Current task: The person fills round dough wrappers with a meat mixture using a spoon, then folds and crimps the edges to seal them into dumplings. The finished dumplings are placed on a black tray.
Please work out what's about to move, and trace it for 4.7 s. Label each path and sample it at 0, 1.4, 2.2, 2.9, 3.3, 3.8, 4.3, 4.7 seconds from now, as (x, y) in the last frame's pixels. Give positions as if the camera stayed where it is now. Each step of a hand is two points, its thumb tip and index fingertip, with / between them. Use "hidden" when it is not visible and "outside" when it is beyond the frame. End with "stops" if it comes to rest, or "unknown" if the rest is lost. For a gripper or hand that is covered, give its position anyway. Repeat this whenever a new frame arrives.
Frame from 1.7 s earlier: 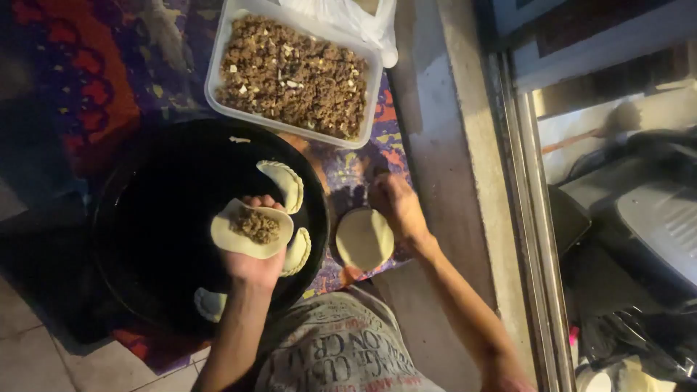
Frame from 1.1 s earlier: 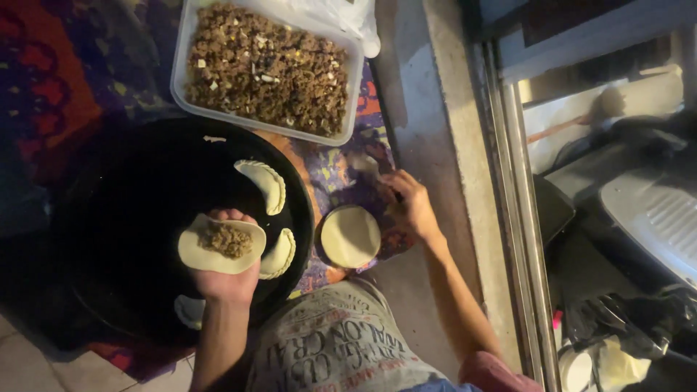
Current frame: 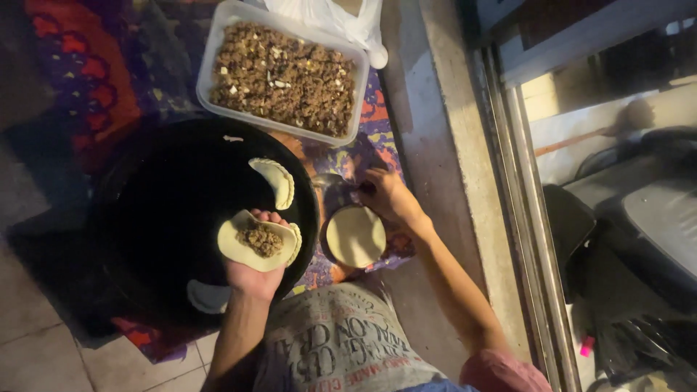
meat-filled dough wrapper: (258, 241) (244, 224) (265, 170) (287, 168) (284, 194) (278, 203) (287, 209) (289, 211)
metal spoon with black handle: (351, 184) (326, 106) (343, 91) (306, 184) (310, 219) (304, 240) (312, 243) (309, 238)
left hand: (236, 223)/(255, 215) (221, 211)/(237, 197) (240, 156)/(259, 144) (258, 148)/(278, 135) (254, 175)/(276, 163) (250, 182)/(271, 177) (256, 192)/(282, 183) (256, 195)/(284, 175)
right hand: (359, 195)/(362, 185) (336, 105)/(331, 104) (357, 97)/(350, 99) (329, 197)/(316, 192) (325, 230)/(319, 230) (324, 255)/(320, 260) (328, 262)/(324, 259) (321, 253)/(318, 253)

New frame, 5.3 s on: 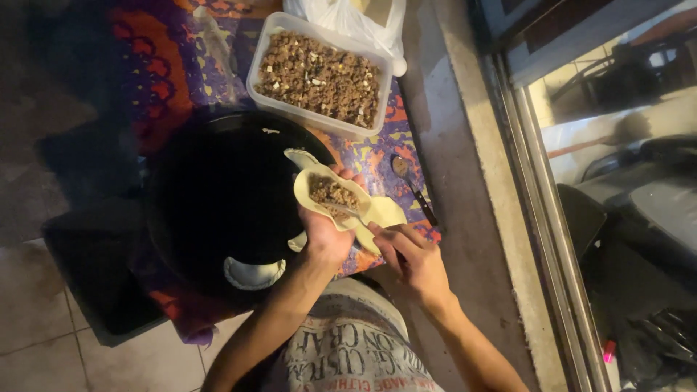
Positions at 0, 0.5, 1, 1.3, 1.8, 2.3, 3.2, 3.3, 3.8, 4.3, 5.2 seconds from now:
meat-filled dough wrapper: (332, 196) (322, 195) (310, 191) (304, 192) (341, 214) (380, 235) (363, 213) (338, 199) (280, 191) (281, 190) (317, 186)
metal spoon with black handle: (360, 220) (356, 220) (386, 120) (363, 114) (379, 124) (379, 124) (379, 124) (379, 124) (386, 129) (392, 114) (353, 192)
left hand: (295, 179)/(333, 171) (283, 176)/(320, 171) (272, 175)/(311, 165) (266, 180)/(304, 170) (305, 187)/(347, 183) (336, 193)/(391, 211) (304, 209)/(364, 168) (279, 183)/(339, 149) (246, 179)/(266, 151) (258, 178)/(272, 152) (294, 167)/(319, 147)
right hand: (376, 238)/(370, 239) (366, 234)/(362, 232) (396, 142)/(389, 134) (362, 107)/(364, 111) (369, 249)/(366, 237) (401, 273)/(401, 267) (387, 242)/(395, 242) (366, 230)/(373, 227) (377, 128)/(381, 125) (424, 152)/(428, 156) (398, 211)/(384, 194)

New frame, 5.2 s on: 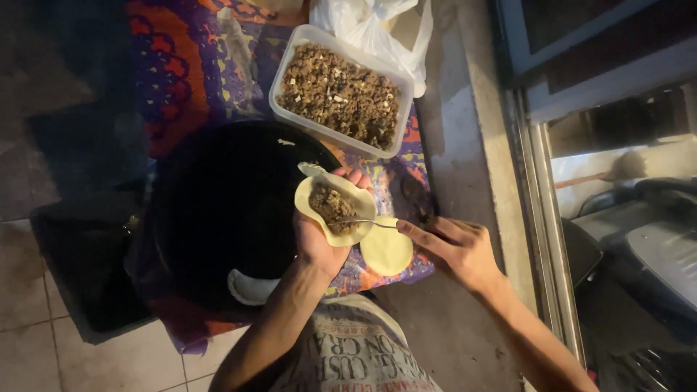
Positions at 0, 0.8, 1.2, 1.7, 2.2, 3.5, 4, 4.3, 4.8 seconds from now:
meat-filled dough wrapper: (334, 208) (306, 203) (312, 209) (332, 211) (331, 209) (307, 212) (337, 222) (385, 242) (405, 249)
metal spoon with black handle: (376, 223) (404, 164) (421, 152) (358, 231) (366, 221) (407, 136) (411, 146) stops
left hand: (312, 187)/(340, 169) (284, 187)/(305, 176) (293, 193)/(313, 183) (314, 188)/(334, 174) (309, 191)/(334, 175) (293, 185)/(300, 177) (321, 198)/(337, 192) (367, 213)/(385, 211) (355, 226)/(412, 217)
right hand: (419, 247)/(406, 227) (430, 192)/(419, 200) (421, 171)/(425, 159) (380, 252)/(368, 242) (383, 248)/(372, 230) (416, 136)/(424, 141) (368, 280)/(384, 252) (410, 282)/(411, 272) (442, 268)/(446, 266)

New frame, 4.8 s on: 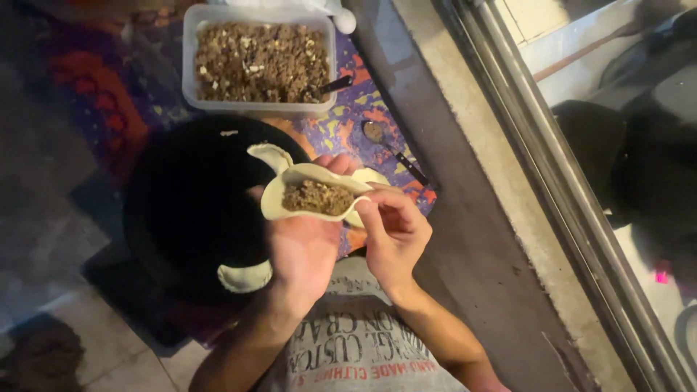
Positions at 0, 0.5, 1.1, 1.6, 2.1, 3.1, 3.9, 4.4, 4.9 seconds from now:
meat-filled dough wrapper: (316, 194) (344, 225) (368, 217) (374, 245) (341, 318) (298, 389) (310, 385) (306, 374) (292, 376)
left hand: (256, 188)/(321, 160) (360, 239)/(363, 203) (381, 228)/(387, 215) (389, 261)/(387, 243) (362, 327)/(351, 314) outside/(315, 389) outside/(318, 391) (335, 386)/(318, 389) (324, 379)/(317, 380)
right hand: (357, 200)/(365, 198) (391, 219)/(394, 218) (414, 220)/(433, 204) (414, 237)/(430, 226) (375, 325)/(394, 296) (353, 368)/(373, 369) (355, 379)/(381, 347) (356, 362)/(371, 344) (340, 359)/(355, 351)

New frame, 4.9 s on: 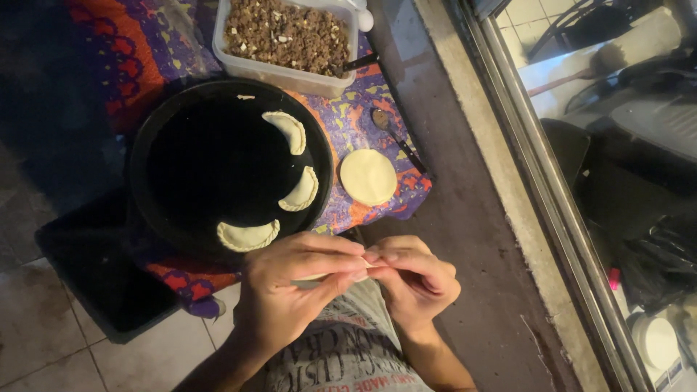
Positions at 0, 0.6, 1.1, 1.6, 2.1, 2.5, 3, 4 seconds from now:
meat-filled dough wrapper: (329, 273) (336, 270) (334, 278) (338, 277) (335, 287) (342, 295) (350, 298) (330, 290)
left hand: (364, 269)/(361, 265) (376, 297)/(365, 247) (367, 293)/(351, 243) (367, 291)/(349, 246) (342, 286)/(344, 250) (341, 290)/(346, 260) (344, 292)/(355, 263) (342, 296)/(341, 257)
right hand: (370, 267)/(387, 258) (379, 270)/(393, 258) (365, 276)/(380, 256) (367, 271)/(383, 265) (352, 298)/(363, 267) (359, 295)/(357, 277) (363, 303)/(375, 272) (340, 287)/(356, 256)

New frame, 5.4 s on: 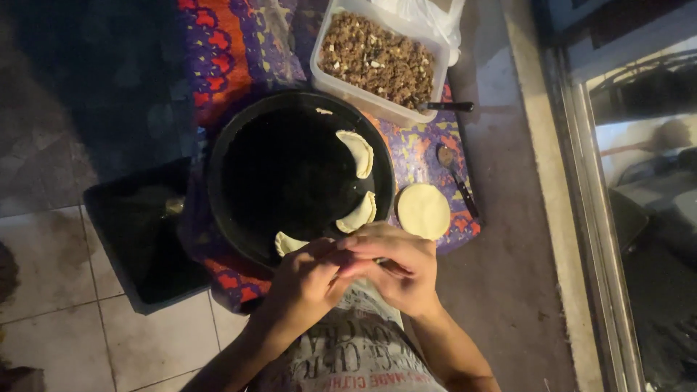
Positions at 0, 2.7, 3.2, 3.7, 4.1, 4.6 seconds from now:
meat-filled dough wrapper: (365, 262) hidden (532, 320) (500, 361) outside outside
right hand: (344, 272)/(351, 247) (584, 345)/(582, 338) (552, 324)/(535, 309) (521, 351)/(508, 350) (511, 381)/(503, 381) (506, 391)/(501, 388)

